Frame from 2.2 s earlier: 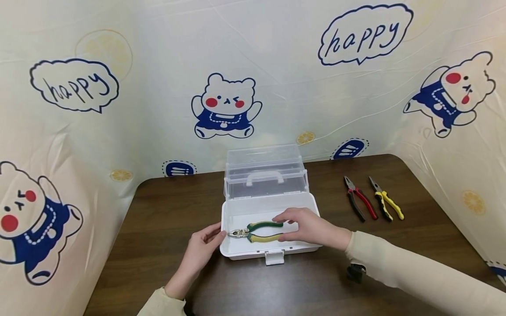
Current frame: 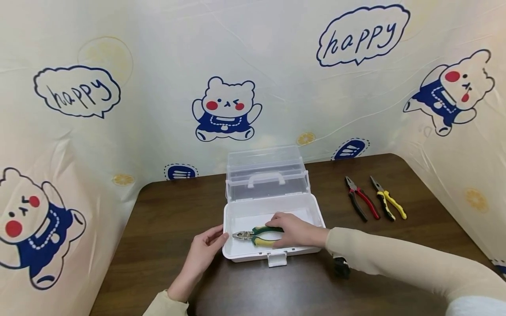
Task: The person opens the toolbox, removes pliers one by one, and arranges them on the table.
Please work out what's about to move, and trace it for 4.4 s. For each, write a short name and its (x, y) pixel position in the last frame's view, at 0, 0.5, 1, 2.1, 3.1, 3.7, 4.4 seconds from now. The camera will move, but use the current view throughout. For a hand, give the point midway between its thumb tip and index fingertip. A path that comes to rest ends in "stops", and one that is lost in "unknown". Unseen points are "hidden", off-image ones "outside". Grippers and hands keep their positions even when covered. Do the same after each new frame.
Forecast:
green and yellow handled pliers: (261, 236) (264, 234) (280, 229) (330, 207) (331, 195) (330, 196) (334, 194)
right hand: (261, 237) (267, 236) (283, 232) (330, 213) (330, 202) stops

